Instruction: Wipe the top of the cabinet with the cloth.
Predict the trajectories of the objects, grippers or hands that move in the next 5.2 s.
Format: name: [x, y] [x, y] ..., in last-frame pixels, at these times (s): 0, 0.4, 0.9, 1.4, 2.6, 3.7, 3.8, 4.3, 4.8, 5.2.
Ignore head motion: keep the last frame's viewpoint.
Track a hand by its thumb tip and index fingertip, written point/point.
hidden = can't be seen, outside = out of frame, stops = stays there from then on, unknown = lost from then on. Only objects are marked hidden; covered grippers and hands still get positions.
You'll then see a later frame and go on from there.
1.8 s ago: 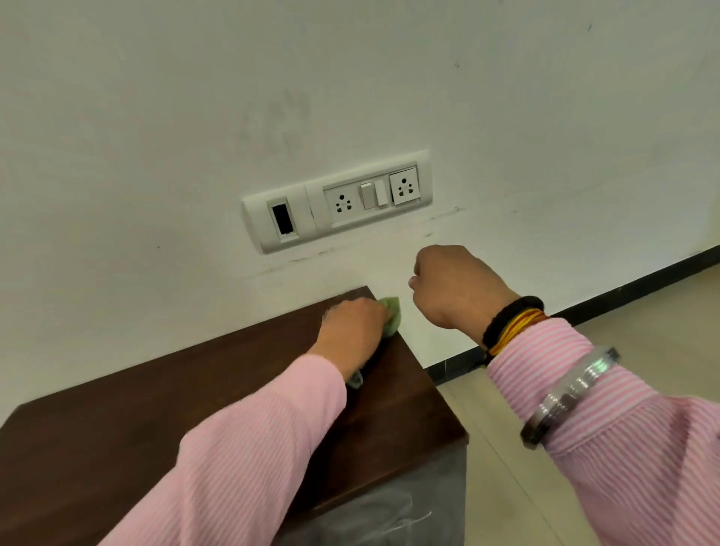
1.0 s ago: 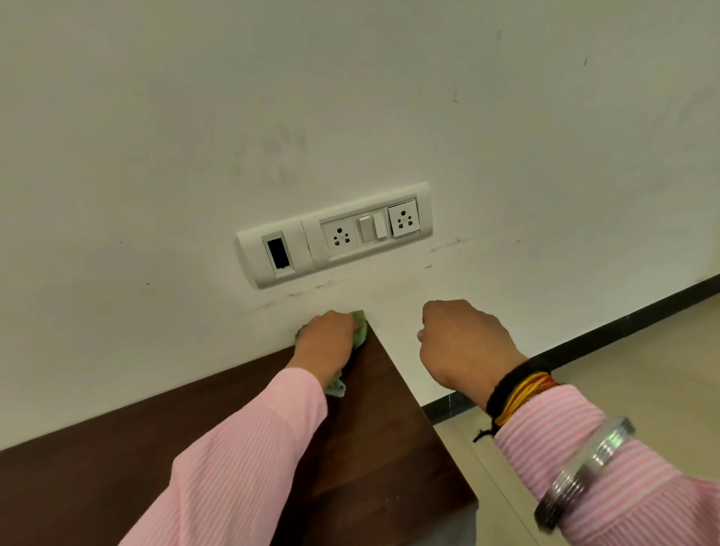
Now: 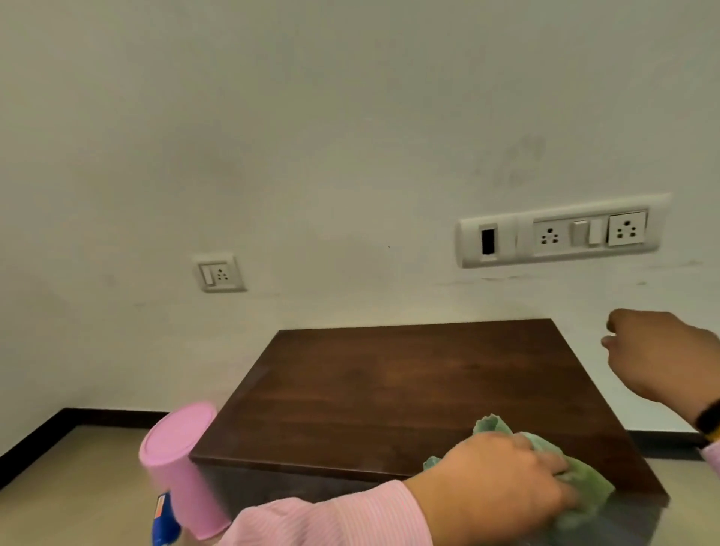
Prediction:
green cloth: [551, 471] [496, 453] [473, 460] [254, 421] [265, 389] [267, 416] [282, 420] [282, 410] [282, 407] [282, 389]
left hand: [530, 507]/[556, 501] [472, 464]/[505, 446] [438, 478]/[479, 453] [233, 439]/[264, 410] [248, 406]/[266, 386] [244, 440]/[268, 420] [257, 440]/[291, 413] [260, 432]/[287, 402] [268, 426]/[286, 403] [272, 395]/[283, 383]
right hand: [609, 337]/[613, 336] [609, 351]/[613, 346] [607, 359]/[605, 346] [380, 402]/[376, 362] [327, 387]/[327, 348] [256, 418]/[262, 393] [263, 409]/[268, 395] [341, 424]/[346, 419] [330, 428]/[342, 391] [345, 420]/[356, 383]

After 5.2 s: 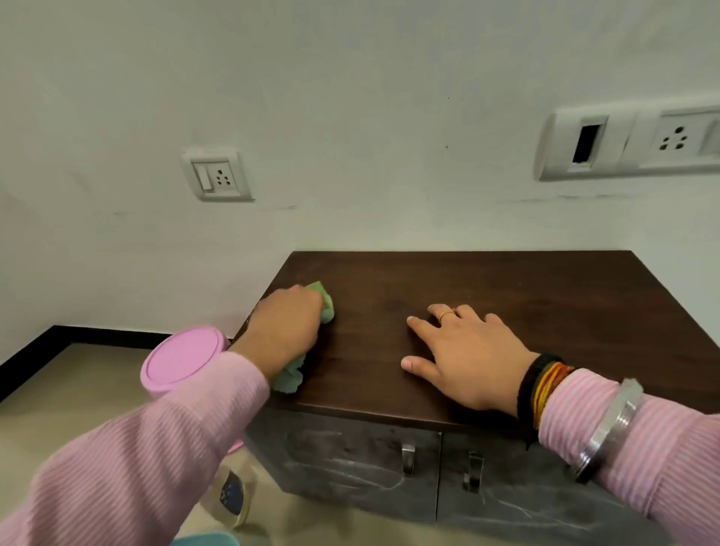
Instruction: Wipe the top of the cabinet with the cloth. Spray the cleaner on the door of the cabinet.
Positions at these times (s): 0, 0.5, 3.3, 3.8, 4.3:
green cloth: [313, 315] [337, 319] hidden hidden hidden
clear spray bottle with blue nozzle: [228, 493] [228, 493] [228, 493] [212, 481] [198, 510]
left hand: [302, 322]/[313, 308] [323, 312]/[350, 280] outside [210, 434]/[186, 425] [193, 471]/[176, 464]
right hand: [402, 356]/[408, 313] [431, 344]/[436, 303] [461, 395]/[464, 333] [405, 437]/[398, 365] [424, 451]/[421, 367]

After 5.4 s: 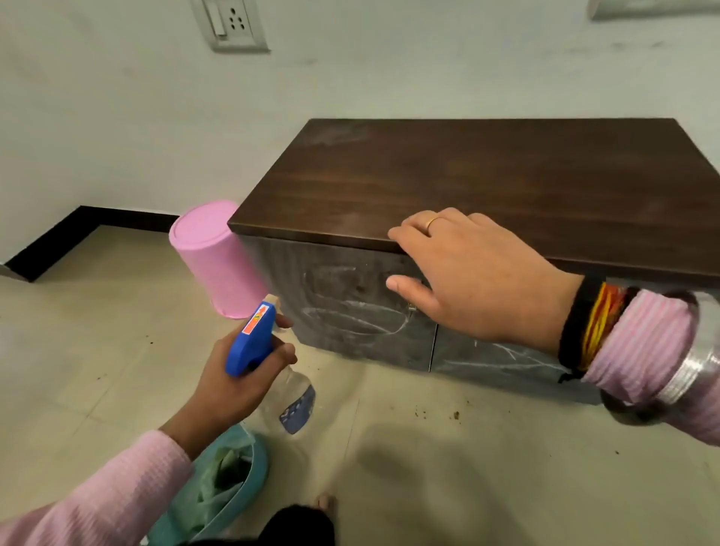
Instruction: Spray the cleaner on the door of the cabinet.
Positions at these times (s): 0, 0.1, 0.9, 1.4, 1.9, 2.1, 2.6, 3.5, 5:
clear spray bottle with blue nozzle: [278, 381] [282, 403] [290, 406] [296, 402] [324, 411] [294, 418] [366, 430] [523, 417] [313, 386]
left hand: [291, 349]/[290, 331] [301, 360]/[293, 351] [284, 317]/[288, 325] [297, 322]/[297, 338] [332, 360]/[333, 376] [302, 382]/[307, 402] [385, 425]/[375, 447] [548, 425]/[523, 436] [336, 381]/[329, 394]
right hand: [386, 275]/[393, 237] [398, 310]/[402, 263] [405, 353]/[422, 303] [347, 348]/[356, 301] [391, 364]/[396, 321] [397, 370]/[403, 331] [462, 368]/[470, 334] [704, 355]/[708, 332] [424, 395]/[425, 360]

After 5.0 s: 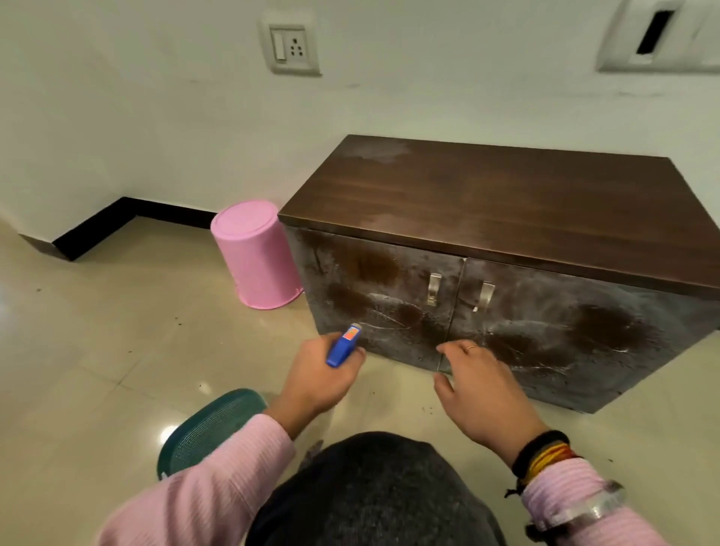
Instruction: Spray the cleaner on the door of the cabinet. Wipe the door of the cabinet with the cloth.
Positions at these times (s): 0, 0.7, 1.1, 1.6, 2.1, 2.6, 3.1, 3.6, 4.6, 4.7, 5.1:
green cloth: [235, 450] [235, 450] [235, 450] [238, 437] [188, 447] [246, 352] [298, 275] [307, 262] [308, 269] [325, 267] [356, 281]
clear spray bottle with blue nozzle: [338, 358] [224, 314] [227, 341] stops
left hand: [362, 349]/[354, 363] [215, 256]/[211, 274] [234, 302]/[208, 308] [251, 446]/[231, 438] [172, 453]/[188, 431] [260, 348]/[251, 323] [307, 290]/[291, 267] [319, 280]/[300, 264] [310, 274]/[299, 260] [332, 276]/[320, 258] [361, 290]/[350, 275]
right hand: [435, 367]/[437, 341] [398, 359]/[403, 332] [398, 367]/[403, 345] [392, 375]/[399, 353] [402, 370]/[405, 341] [442, 339]/[419, 282] [407, 307]/[384, 272] [369, 314]/[358, 280] [378, 328]/[370, 293] [382, 332]/[373, 297] [400, 331]/[393, 297]

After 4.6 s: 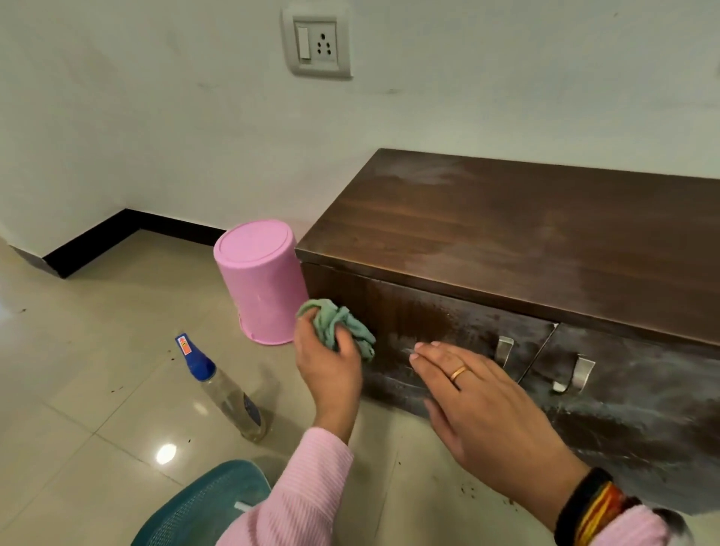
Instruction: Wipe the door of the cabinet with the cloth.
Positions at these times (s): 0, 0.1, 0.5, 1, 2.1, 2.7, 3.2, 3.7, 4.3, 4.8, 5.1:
green cloth: [338, 325] [362, 325] [403, 345] [457, 343] [337, 325] [356, 372] [363, 383] [350, 381] [420, 401] [447, 401] [419, 377]
left hand: [336, 323]/[324, 306] [366, 329]/[351, 306] [403, 349]/[389, 330] [454, 355]/[442, 333] [320, 320]/[308, 312] [342, 369]/[333, 363] [352, 382]/[340, 370] [339, 381]/[334, 371] [407, 402]/[394, 389] [432, 394]/[419, 382] [412, 376]/[399, 359]
right hand: [430, 410]/[419, 359] [435, 415]/[423, 365] [463, 419]/[452, 368] [502, 444]/[488, 391] [443, 434]/[428, 377] [488, 465]/[476, 410] [515, 487]/[503, 431] [484, 471]/[472, 414] [512, 485]/[508, 430] [511, 505]/[502, 450] [506, 495]/[499, 442]

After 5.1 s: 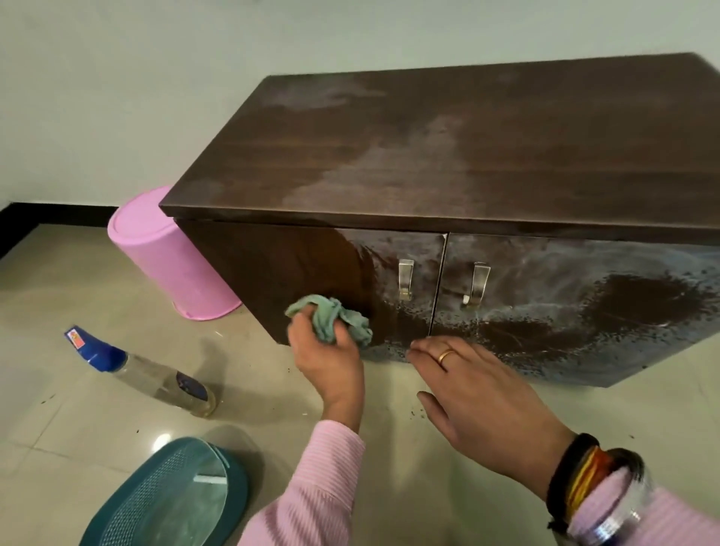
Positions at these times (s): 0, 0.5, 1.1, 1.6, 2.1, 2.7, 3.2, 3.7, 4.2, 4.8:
green cloth: [330, 317] [353, 277] [382, 248] [400, 323] [399, 342] [375, 349] [403, 345] [425, 326] [445, 283] [447, 282]
left hand: [334, 318]/[318, 304] [361, 291]/[347, 261] [383, 269]/[381, 241] [398, 339]/[393, 311] [406, 354]/[398, 339] [384, 362]/[371, 350] [410, 352]/[397, 338] [431, 342]/[421, 314] [450, 315]/[444, 278] [453, 310]/[440, 272]
right hand: [426, 409]/[417, 362] [424, 353]/[415, 297] [439, 341]/[439, 286] [458, 375]/[454, 325] [444, 403]/[431, 360] [493, 416]/[466, 369] [523, 404]/[482, 365] [500, 411]/[493, 386] [504, 415]/[502, 388] [498, 418]/[495, 392]

